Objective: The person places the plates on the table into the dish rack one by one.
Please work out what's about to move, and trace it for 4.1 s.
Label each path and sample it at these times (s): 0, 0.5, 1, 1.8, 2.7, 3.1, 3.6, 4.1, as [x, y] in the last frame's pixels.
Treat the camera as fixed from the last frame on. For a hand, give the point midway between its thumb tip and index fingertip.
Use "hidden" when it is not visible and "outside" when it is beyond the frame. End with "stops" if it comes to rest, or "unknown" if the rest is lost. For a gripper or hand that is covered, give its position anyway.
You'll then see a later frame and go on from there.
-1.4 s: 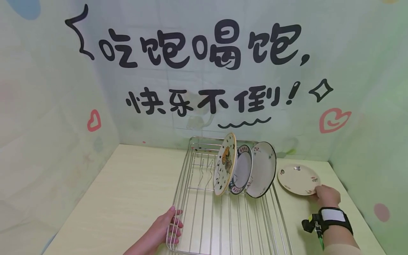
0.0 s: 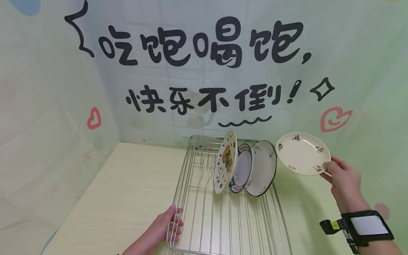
small cream plate with flower motifs: [303, 153] [305, 138] [285, 129] [241, 125] [223, 139] [220, 148] [216, 155] [211, 161]
right hand: [316, 156] [321, 138] [303, 125] [258, 114] [229, 122] [223, 133] [221, 138] [213, 139]

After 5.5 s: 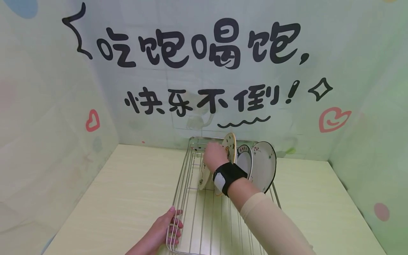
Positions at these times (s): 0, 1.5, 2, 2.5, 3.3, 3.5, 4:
right hand: [206, 155] [193, 150] [195, 183] [228, 195] [294, 190] [299, 190] [294, 188]

